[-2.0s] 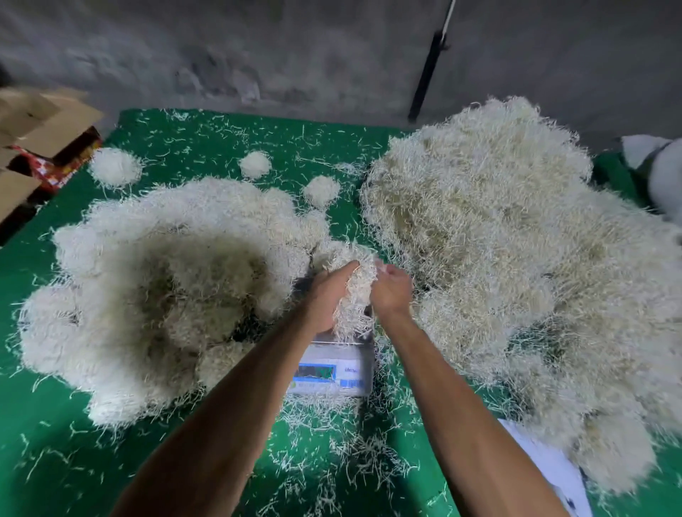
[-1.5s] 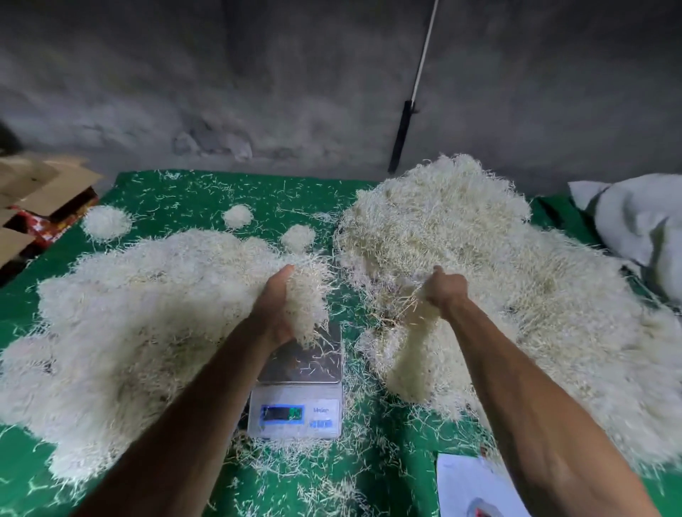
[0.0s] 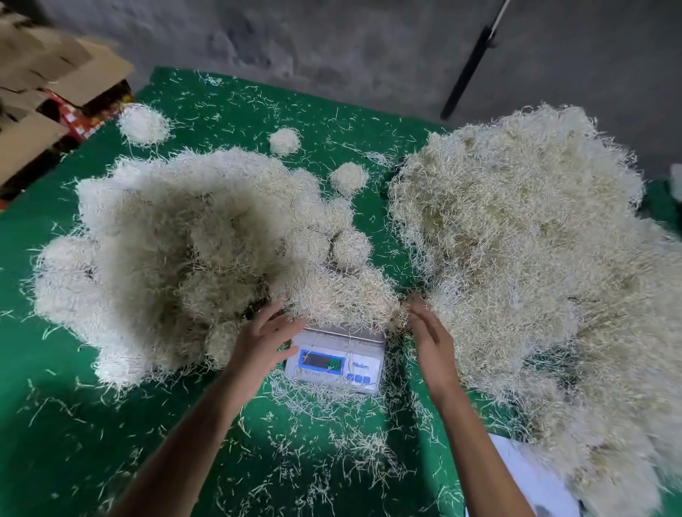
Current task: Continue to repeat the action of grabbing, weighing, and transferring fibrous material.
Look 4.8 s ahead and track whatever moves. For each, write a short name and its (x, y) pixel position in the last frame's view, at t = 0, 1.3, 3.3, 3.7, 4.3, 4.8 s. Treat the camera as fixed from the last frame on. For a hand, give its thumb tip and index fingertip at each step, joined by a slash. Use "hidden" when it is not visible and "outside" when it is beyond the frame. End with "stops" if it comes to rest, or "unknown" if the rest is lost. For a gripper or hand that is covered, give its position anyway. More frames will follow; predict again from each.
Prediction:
clump of white shredded fibers: (341, 298) (342, 296) (416, 265) (359, 308) (345, 301) (344, 315)
left hand: (304, 323)/(284, 302) (325, 276)/(312, 270) unknown
right hand: (410, 313)/(409, 302) (376, 292)/(385, 289) (475, 280)/(467, 279) (557, 225)/(513, 241) (391, 311)/(386, 327) (372, 388)/(353, 374)

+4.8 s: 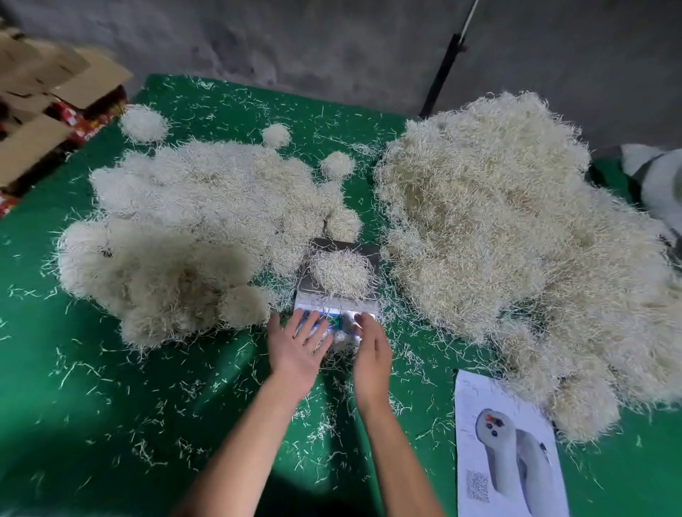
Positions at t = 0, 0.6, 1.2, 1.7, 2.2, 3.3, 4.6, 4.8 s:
clump of white shredded fibers: (342, 273) (342, 273) (342, 273) (337, 211) (373, 181) (285, 214) hidden hidden
right hand: (368, 319)/(352, 313) (352, 327)/(329, 329) (385, 276)/(385, 272) (348, 185)/(344, 199) (360, 151)/(369, 149) (288, 198)/(298, 185) unknown

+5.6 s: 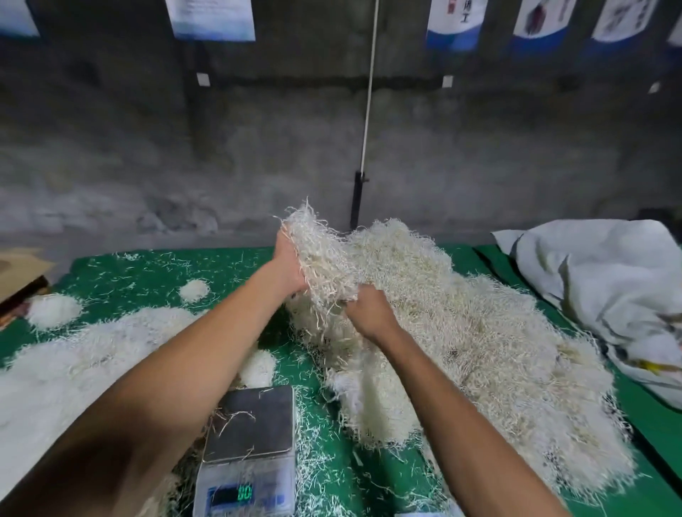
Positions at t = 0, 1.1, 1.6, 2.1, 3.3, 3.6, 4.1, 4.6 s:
clump of white shredded fibers: (321, 259) (312, 277) (300, 281) (240, 376) (248, 415) (248, 415) (248, 415) (251, 398)
left hand: (293, 229)/(320, 250) (284, 261)/(290, 282) (287, 272)/(289, 279) (219, 368)/(222, 362) (143, 441)/(179, 444) (133, 511)/(182, 507) (173, 514)/(184, 507) (252, 400)/(217, 371)
right hand: (343, 305)/(344, 299) (362, 284)/(354, 290) (336, 273)/(325, 282) (251, 348)/(245, 373) (302, 422)/(299, 429) (266, 511)/(277, 482) outside/(281, 499) (260, 433)/(262, 418)

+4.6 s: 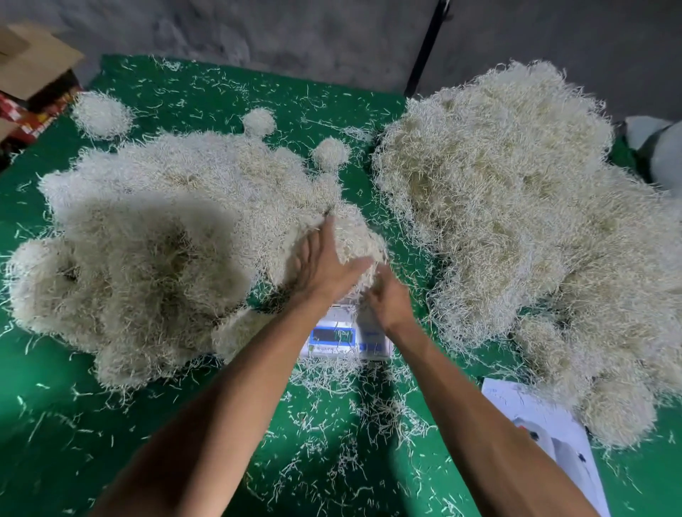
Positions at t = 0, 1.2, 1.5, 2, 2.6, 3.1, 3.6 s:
clump of white shredded fibers: (353, 253) (364, 263) (365, 274) (369, 275) (349, 272) (343, 276) (343, 276)
left hand: (373, 254)/(327, 217) (369, 239)/(365, 249) (364, 255)/(373, 268) (373, 236)/(336, 249) (344, 237)/(321, 230) (315, 279)/(301, 264) (303, 311)/(290, 289)
right hand: (369, 288)/(370, 275) (472, 283)/(464, 307) (526, 231)/(506, 243) (398, 271)/(394, 267) (385, 269)/(385, 269) (400, 278)/(397, 276) (402, 303)/(406, 294)

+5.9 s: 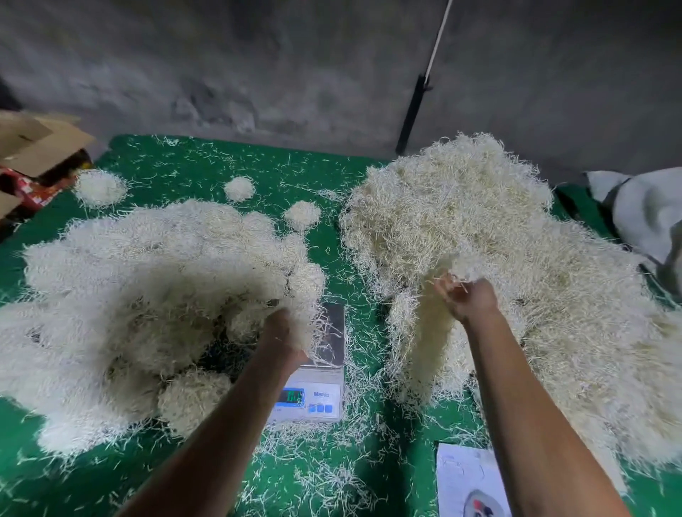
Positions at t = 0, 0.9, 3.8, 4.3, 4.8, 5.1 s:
clump of white shredded fibers: (302, 326) (302, 310) (253, 307) (285, 313) (249, 252) (233, 224)
left hand: (299, 315)/(285, 319) (248, 315)/(267, 318) unknown
right hand: (463, 280)/(449, 279) (309, 315)/(317, 296) (227, 289)/(228, 274) (276, 289)/(271, 269) (273, 321)/(271, 362) (277, 194)/(268, 206)

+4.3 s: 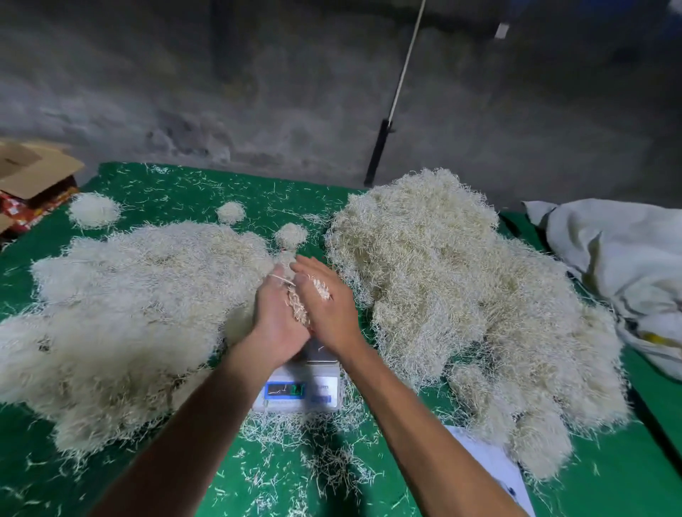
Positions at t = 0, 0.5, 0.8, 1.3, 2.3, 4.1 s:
clump of white shredded fibers: (304, 300) (266, 255) (248, 234) hidden hidden hidden
clump of white shredded fibers: hidden hidden hidden hidden (409, 321) (369, 320)
right hand: (300, 277)/(294, 264) (285, 314)/(282, 351) (291, 209)/(278, 220) (352, 301)/(348, 293) (428, 330)/(410, 335) (412, 311)/(418, 311)

